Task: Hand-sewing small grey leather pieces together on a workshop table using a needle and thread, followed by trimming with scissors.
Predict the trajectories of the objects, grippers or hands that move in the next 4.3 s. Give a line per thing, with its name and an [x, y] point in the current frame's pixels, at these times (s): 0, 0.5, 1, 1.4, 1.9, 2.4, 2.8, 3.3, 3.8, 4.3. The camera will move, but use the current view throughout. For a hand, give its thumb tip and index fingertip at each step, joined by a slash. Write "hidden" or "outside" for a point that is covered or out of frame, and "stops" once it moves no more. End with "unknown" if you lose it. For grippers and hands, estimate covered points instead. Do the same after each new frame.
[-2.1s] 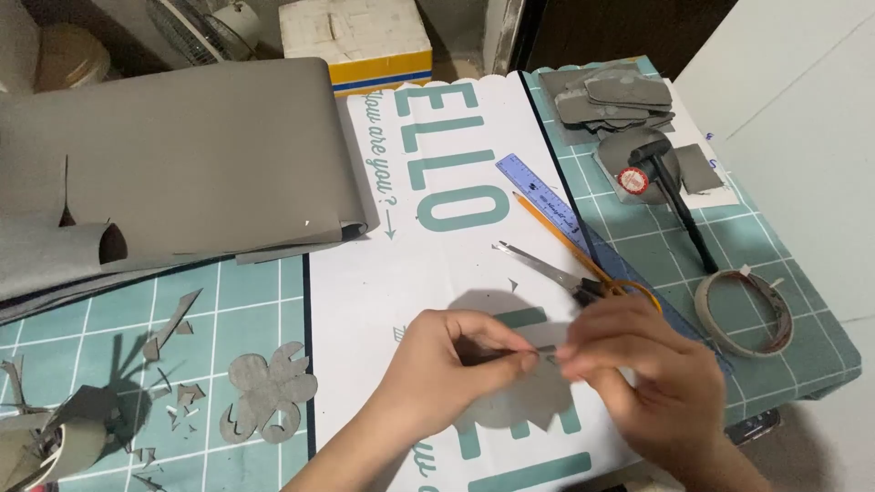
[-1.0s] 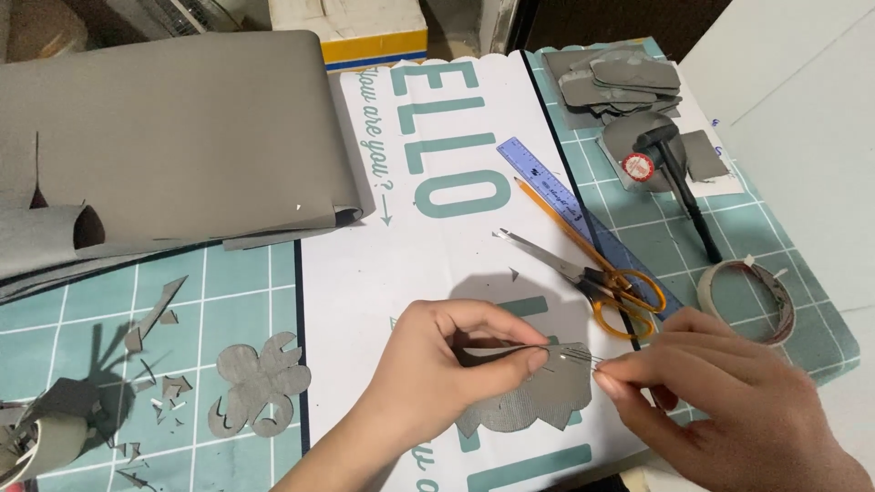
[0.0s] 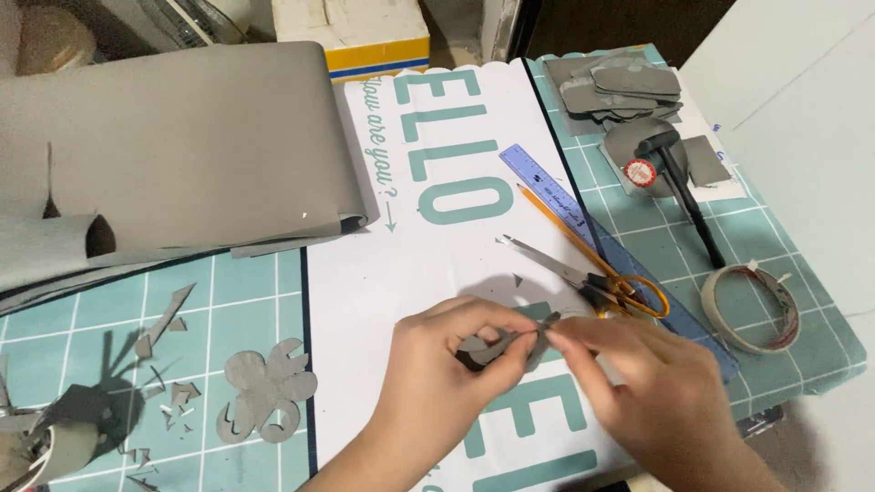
grey scalloped leather piece: [517, 347] [546, 319] [543, 386] [553, 422] [550, 402] [548, 399] [545, 399] [516, 356] [551, 332] [532, 321]
sewing needle with thread: [545, 327] [566, 334] [597, 309] [634, 314] [623, 333] [585, 362] [580, 359] [553, 339] [577, 342] [599, 363]
left hand: [527, 342]/[532, 332] [532, 342]/[538, 334] [572, 391]/[564, 389] [566, 398]/[567, 385] [556, 381]/[558, 364] [554, 377]/[557, 362] [553, 373]/[556, 361] [546, 353]/[545, 343] [535, 344]/[534, 344] [538, 374]/[544, 378]
right hand: [562, 339]/[567, 336] [587, 332]/[602, 304] [635, 262]/[623, 276] [691, 238]/[685, 254] [703, 329]/[698, 323] [620, 379]/[619, 371] [614, 371]/[608, 366] [575, 349]/[571, 343] [607, 355]/[610, 358] [694, 332]/[626, 353]

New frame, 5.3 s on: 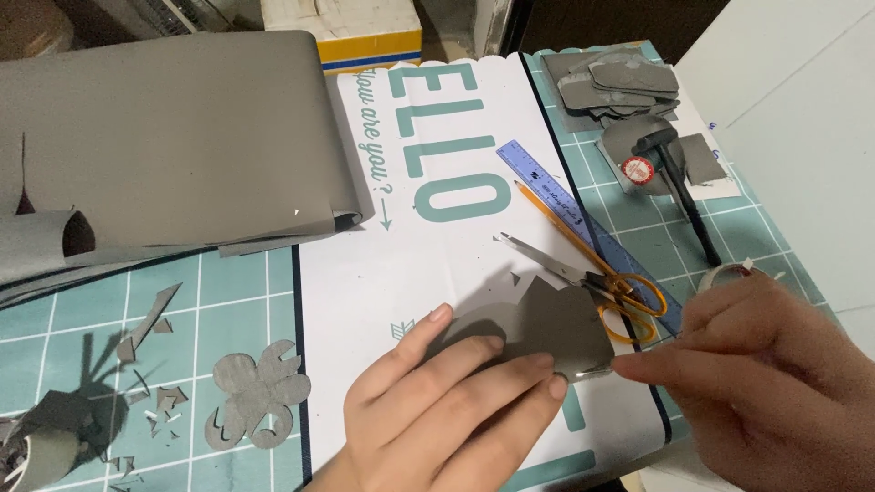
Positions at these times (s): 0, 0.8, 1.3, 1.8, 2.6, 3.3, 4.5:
grey scalloped leather piece: [536, 328] [554, 426] [552, 414] [541, 402] [536, 386] [529, 369] [532, 374]
sewing needle with thread: [596, 370] [572, 387] [563, 372] [557, 362] [595, 353] [566, 349] [620, 313]
left hand: [537, 392]/[555, 389] [565, 397]/[562, 390] [556, 385]/[554, 379] [542, 367]/[546, 363] [542, 357]/[538, 346] [547, 358]/[544, 349] [527, 347]/[532, 330]
right hand: [692, 336]/[627, 352] [578, 379]/[580, 390] [574, 370]/[574, 361] [578, 356]/[565, 367] [632, 363]/[612, 356] [586, 361]/[591, 361] [665, 320]/[639, 294]

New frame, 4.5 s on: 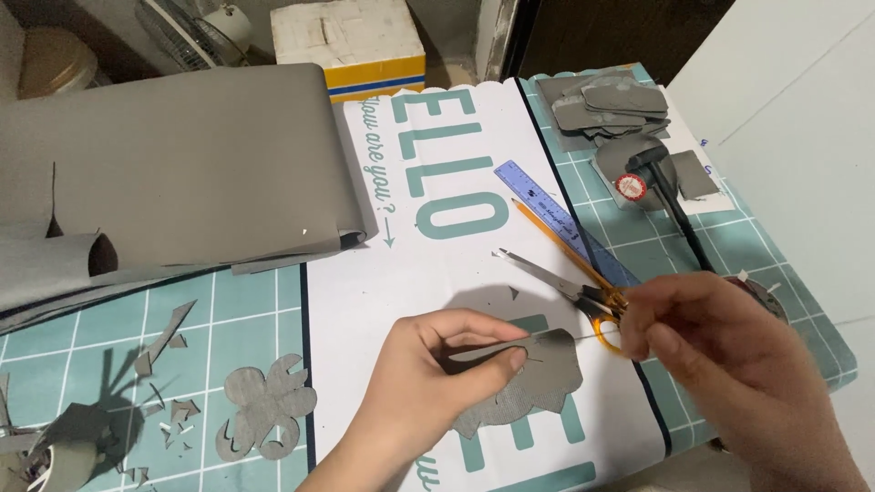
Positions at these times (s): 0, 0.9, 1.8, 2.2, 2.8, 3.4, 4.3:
grey scalloped leather piece: [528, 381] [527, 389] [530, 392] [531, 393] [532, 394] [514, 369] [525, 368]
sewing needle with thread: [612, 323] [565, 353] [561, 360] [563, 358] [564, 360] [554, 353] [614, 334]
left hand: [522, 356]/[527, 339] [528, 358]/[527, 345] [536, 367]/[536, 350] [535, 367]/[535, 353] [535, 367]/[537, 352] [539, 364]/[546, 356] [523, 343]/[522, 328]
right hand: [655, 329]/[630, 305] [593, 370]/[591, 358] [588, 378]/[585, 385] [594, 376]/[588, 380] [592, 382]/[586, 383] [575, 365]/[567, 357] [683, 326]/[656, 331]

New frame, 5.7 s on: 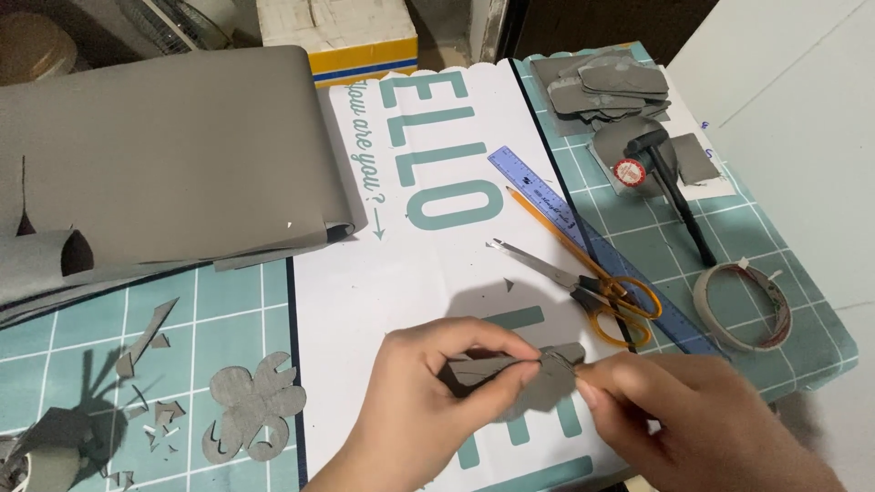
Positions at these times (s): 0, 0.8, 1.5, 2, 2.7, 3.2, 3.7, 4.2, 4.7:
grey scalloped leather piece: [530, 377] [524, 318] [515, 310] [515, 311] [498, 306] [510, 316] [518, 318] [521, 337] [565, 388]
sewing needle with thread: [567, 364] [534, 328] [528, 328] [526, 329] [510, 323] [519, 323] [537, 326] [530, 321] [571, 287]
left hand: [533, 369]/[534, 359] [513, 355]/[528, 343] [495, 346]/[520, 336] [498, 350]/[523, 334] [480, 327]/[495, 321] [501, 332]/[512, 335] [523, 344]/[535, 336] [526, 338]/[524, 350] [551, 377]/[555, 379]
right hand: [594, 396]/[584, 386] [552, 346]/[547, 344] [540, 336]/[528, 331] [533, 336]/[529, 332] [521, 339]/[520, 337] [525, 336]/[524, 332] [546, 334]/[551, 339] [535, 323]/[535, 324] [595, 264]/[600, 282]

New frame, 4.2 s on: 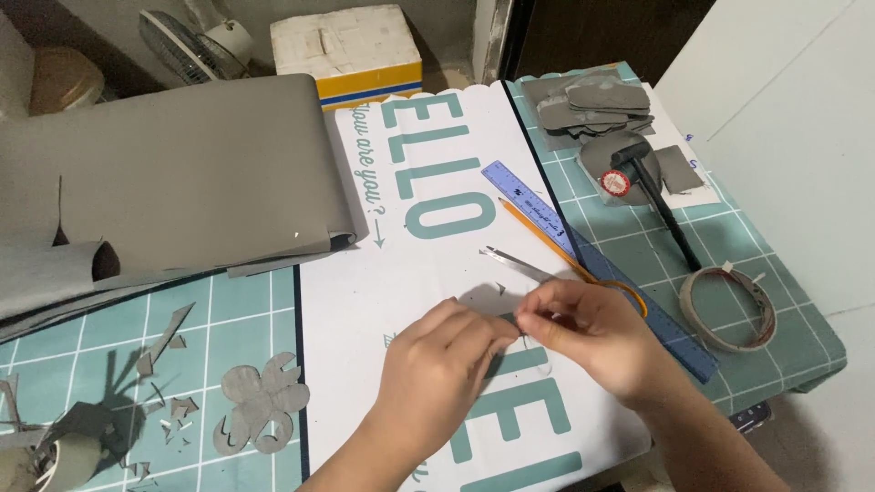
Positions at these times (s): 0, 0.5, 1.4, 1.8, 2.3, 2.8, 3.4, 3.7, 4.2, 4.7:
grey scalloped leather piece: [503, 328] [544, 375] [553, 426] [547, 336] [555, 350] [546, 393] [537, 398] [536, 396] [535, 397] [516, 365]
sewing needle with thread: [518, 318] [550, 284] [575, 307] [611, 308] [588, 352] [639, 348] [609, 383] [580, 365] [569, 366] [555, 355]
left hand: [507, 329]/[506, 340] [531, 365]/[536, 367] [552, 409]/[561, 389] [533, 373]/[546, 360] [541, 368]/[540, 351] [541, 383]/[541, 369] [536, 369]/[537, 361] [538, 368]/[539, 360] [539, 370]/[541, 361] [533, 362]/[525, 357]
right hand: [523, 320]/[523, 321] [571, 262]/[577, 278] [573, 233]/[586, 246] [728, 316]/[711, 326] [678, 363]/[672, 365] [730, 265]/[708, 285] [623, 373]/[614, 361] [606, 391]/[609, 382] [597, 387]/[595, 381] [576, 376]/[577, 361]

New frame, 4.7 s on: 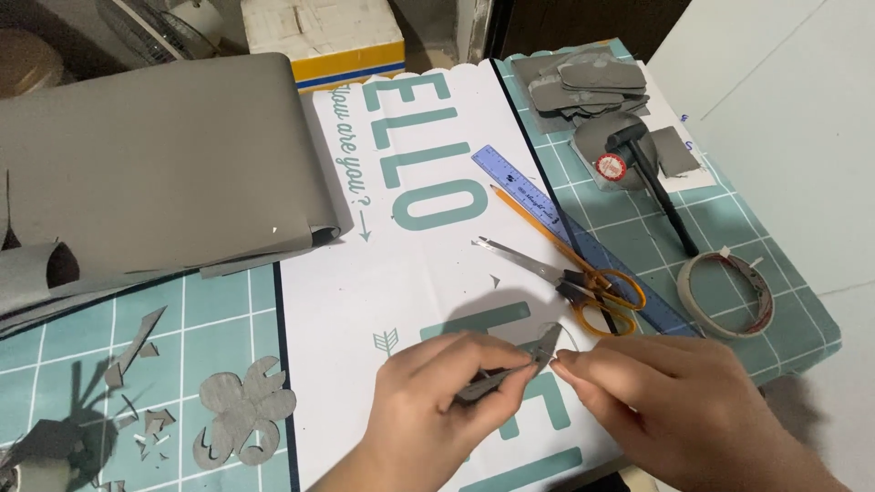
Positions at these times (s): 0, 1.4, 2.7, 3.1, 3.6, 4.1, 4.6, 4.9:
grey scalloped leather piece: [511, 372] [521, 343] [526, 408] [520, 404] [520, 377] [518, 385] stops
sewing needle with thread: [552, 357] [569, 379] [539, 374] [541, 373] [615, 349] [577, 367] [554, 361] [551, 358]
left hand: [530, 369]/[521, 363] [531, 392]/[529, 397] [525, 378]/[523, 372] [524, 375]/[525, 371] [519, 363]/[520, 345] stops
right hand: [574, 378]/[576, 363] [629, 365]/[585, 378] [547, 356]/[527, 335] [563, 356]/[551, 384] [695, 318]/[678, 309] [600, 381]/[593, 365] [578, 378]/[585, 371] [578, 378]/[579, 369]

